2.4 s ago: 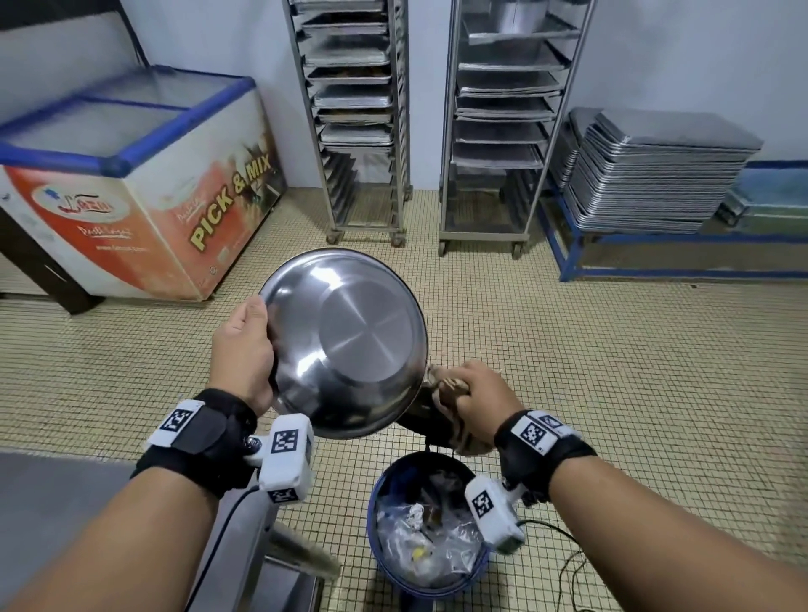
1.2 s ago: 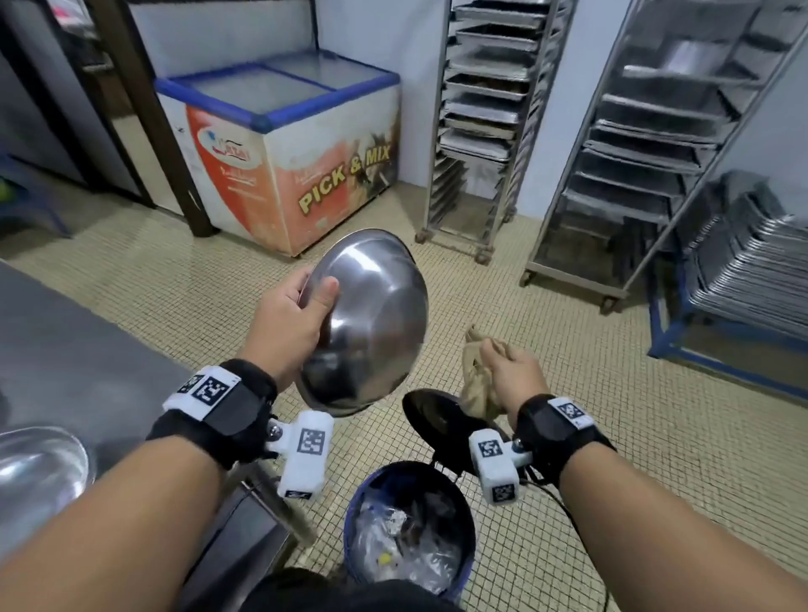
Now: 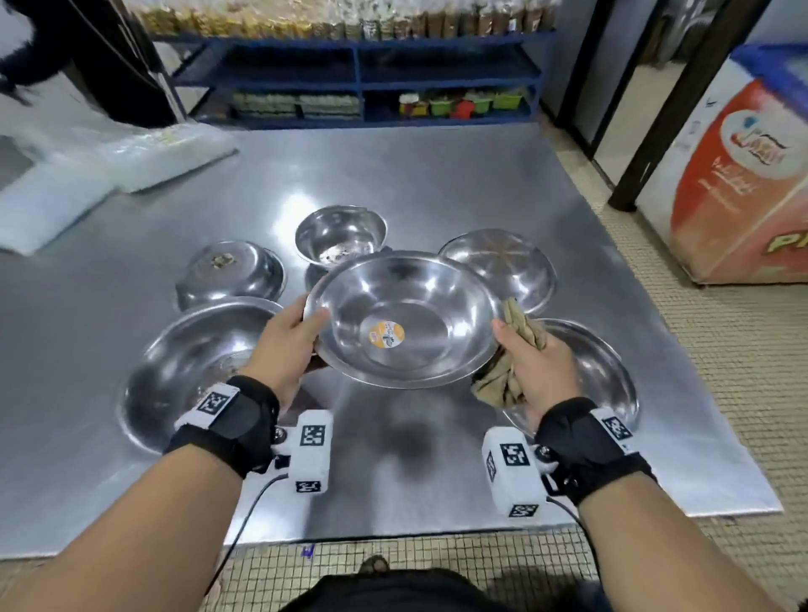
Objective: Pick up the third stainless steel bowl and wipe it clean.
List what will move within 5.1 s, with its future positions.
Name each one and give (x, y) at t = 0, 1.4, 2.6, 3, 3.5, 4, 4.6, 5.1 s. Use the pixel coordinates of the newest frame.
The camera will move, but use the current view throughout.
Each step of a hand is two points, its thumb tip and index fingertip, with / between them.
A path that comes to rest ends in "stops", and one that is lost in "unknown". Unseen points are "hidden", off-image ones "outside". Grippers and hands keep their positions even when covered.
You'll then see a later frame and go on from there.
shallow steel bowl with orange sticker: (403, 318) (386, 370) (386, 370) (386, 370) (386, 370) (386, 370) hidden hidden
deep wide-rimmed steel bowl: (205, 371) (205, 371) (184, 367) (275, 333) (708, 478) outside outside outside
tan wiping cloth: (508, 356) (477, 331) (284, 383) (388, 385) outside outside outside outside
left hand: (324, 311)/(339, 297) (317, 411)/(325, 415) (124, 391)/(120, 365) (207, 349)/(223, 331) (612, 414)/(620, 429) outside outside outside
right hand: (490, 326)/(492, 325) (471, 308)/(472, 294) (279, 351)/(287, 330) (402, 351)/(403, 332) outside outside outside outside

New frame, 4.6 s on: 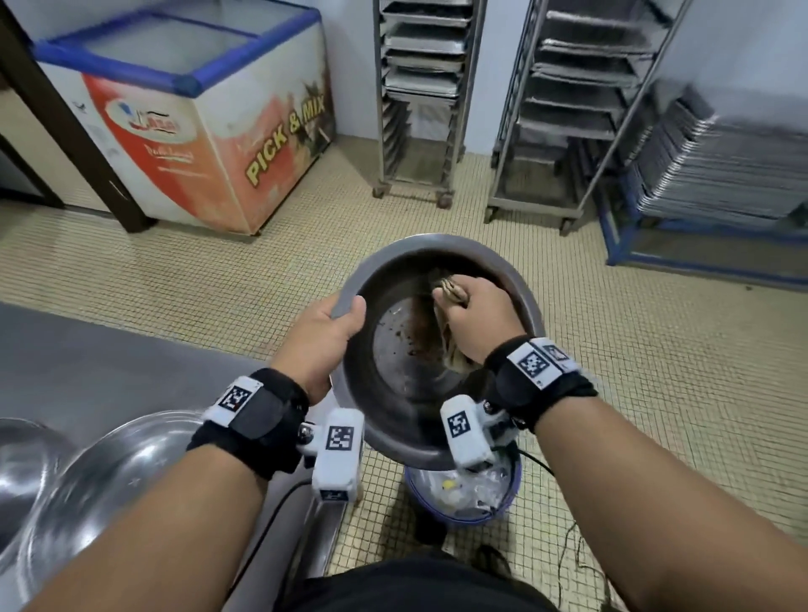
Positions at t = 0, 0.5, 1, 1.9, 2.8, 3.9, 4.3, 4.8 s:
deep wide-rimmed steel bowl: (433, 350) (499, 318) (512, 309) (491, 299) (491, 295) (482, 283) (503, 278) (501, 261)
tan wiping cloth: (451, 324) (462, 367) (501, 289) (495, 307) (490, 348) (486, 341) (495, 280) (466, 339)
left hand: (363, 298)/(379, 303) (416, 268)/(433, 271) (437, 269)/(454, 266) (418, 262)/(438, 250) (421, 253)/(438, 243) (427, 270)/(439, 226) (445, 272)/(482, 202) (436, 264)/(455, 189)
right hand: (438, 289)/(437, 302) (449, 366)/(450, 369) (499, 275)/(487, 283) (492, 288)/(481, 293) (473, 321)/(471, 335) (482, 338)/(486, 347) (500, 287)/(483, 280) (471, 338)/(450, 334)

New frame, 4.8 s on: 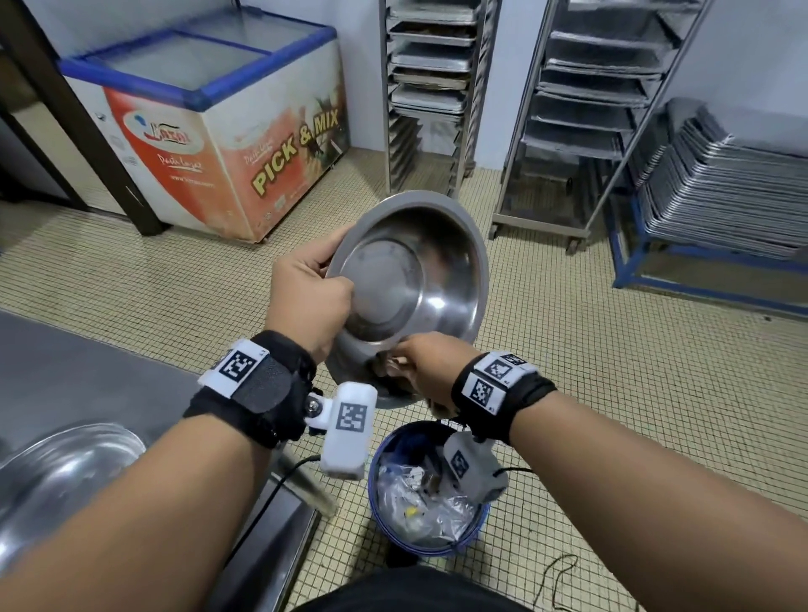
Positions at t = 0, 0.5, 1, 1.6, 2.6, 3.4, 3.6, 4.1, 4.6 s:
deep wide-rimmed steel bowl: (407, 297) (398, 309) (403, 317) (400, 319) (385, 301) (356, 287) (383, 311) (395, 358) (405, 354)
tan wiping cloth: (396, 370) (441, 326) (398, 378) (419, 339) (429, 356) (469, 408) (478, 388) (523, 349) (538, 345)
left hand: (343, 296)/(362, 221) (347, 307)/(377, 238) (342, 310)/(379, 244) (337, 323)/(356, 250) (322, 312)/(332, 241) (294, 318)/(280, 249) (311, 345)/(298, 282) (320, 315)/(315, 305) (332, 344)/(338, 319)
right hand: (400, 370)/(381, 364) (432, 323)/(430, 332) (417, 400)/(379, 377) (418, 342)/(404, 336) (426, 354)/(408, 352) (479, 372)/(467, 376) (491, 344)/(478, 353) (504, 333)/(488, 344) (521, 327)/(505, 342)

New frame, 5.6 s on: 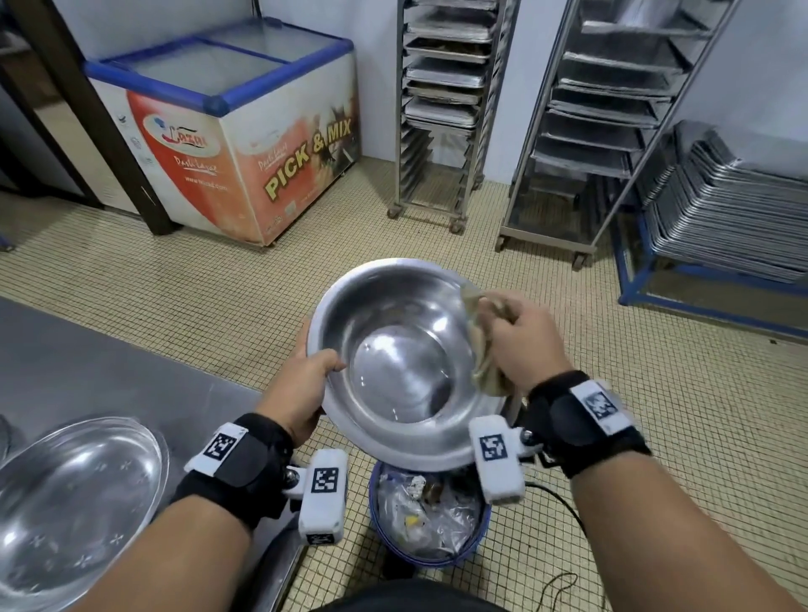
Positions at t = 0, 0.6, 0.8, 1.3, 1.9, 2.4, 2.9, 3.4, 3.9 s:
deep wide-rimmed steel bowl: (408, 363) (396, 357) (403, 348) (418, 336) (428, 342) (407, 354) (365, 314) (380, 338) (359, 314)
tan wiping cloth: (485, 341) (384, 418) (425, 393) (371, 373) (390, 306) (346, 259) (454, 342) (476, 296) (438, 372)
left hand: (342, 366)/(346, 333) (324, 364)/(334, 342) (332, 345)/(338, 329) (340, 315)/(353, 316) (339, 338)/(338, 274) (327, 349)/(349, 293) (306, 336)/(321, 290) (321, 289)/(321, 296) (293, 299)/(301, 313)
right hand: (484, 305)/(469, 305) (361, 395)/(360, 407) (405, 365)/(408, 386) (348, 336)/(333, 346) (392, 258)/(377, 266) (355, 278)/(331, 251) (461, 308)/(454, 313) (473, 254)/(462, 275) (455, 341)/(441, 357)

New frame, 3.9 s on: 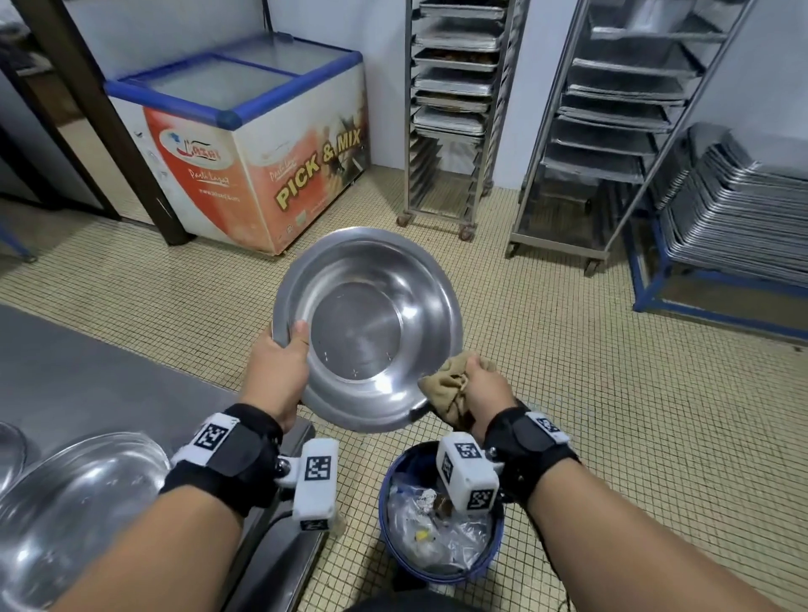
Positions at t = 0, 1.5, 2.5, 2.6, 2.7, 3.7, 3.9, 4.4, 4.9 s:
deep wide-rimmed steel bowl: (367, 329) (376, 280) (384, 280) (386, 277) (375, 278) (445, 351) (474, 339) (453, 371) (479, 343)
tan wiping cloth: (448, 387) (448, 376) (421, 406) (420, 427) (451, 422) (479, 387) (430, 379) (478, 413) (451, 399)
left hand: (302, 316)/(310, 330) (342, 341)/(332, 345) (356, 330)/(359, 333) (343, 307)/(352, 315) (321, 293)/(338, 310) (391, 334)/(396, 316) (410, 323)/(427, 315) (408, 338)/(419, 333) (429, 317)/(453, 273)
right hand: (465, 356)/(450, 372) (472, 332)/(454, 341) (438, 357)/(420, 379) (420, 372)/(409, 400) (444, 366)/(436, 384) (467, 379)/(475, 396) (428, 352)/(421, 351) (479, 418)/(473, 409) (445, 391)/(435, 375)

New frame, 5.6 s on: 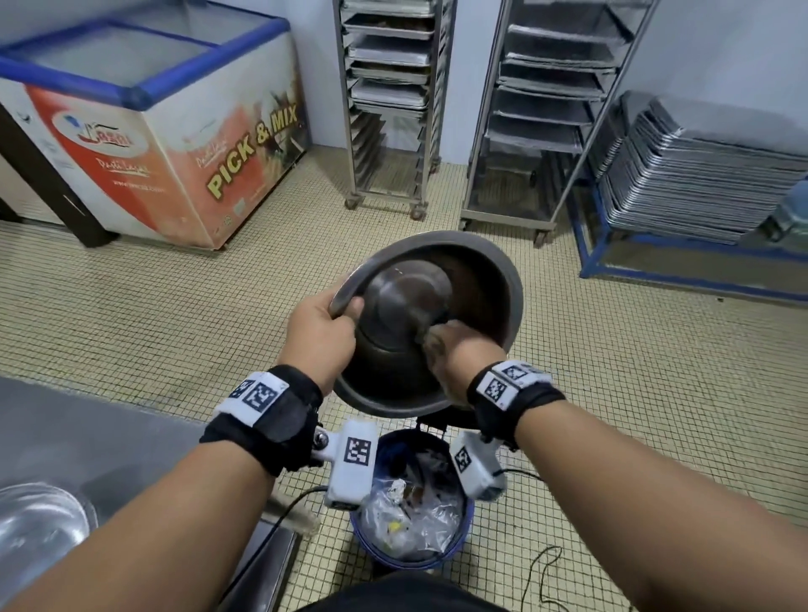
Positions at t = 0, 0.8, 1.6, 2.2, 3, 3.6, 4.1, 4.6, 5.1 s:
deep wide-rimmed steel bowl: (427, 323) (417, 308) (381, 307) (406, 330) (394, 331) (374, 374) (382, 384) (396, 335) (405, 308)
tan wiping cloth: (436, 347) (410, 378) (493, 358) (538, 338) (500, 335) (424, 325) (416, 323) (493, 373) (510, 344)
left hand: (357, 299)/(374, 294) (348, 286)/(363, 265) (287, 291)/(309, 294) (322, 423)/(345, 329) (315, 289)/(344, 286) (342, 305)/(367, 293) (347, 313)/(370, 304) (308, 277)/(333, 268) (342, 266)/(370, 271)
right hand: (430, 346)/(429, 358) (400, 358)/(399, 362) (498, 307)/(483, 314) (520, 313)/(501, 337) (515, 294)/(499, 303) (413, 308)/(401, 295) (404, 295)/(384, 300) (486, 331)/(478, 339) (525, 302)/(496, 309)

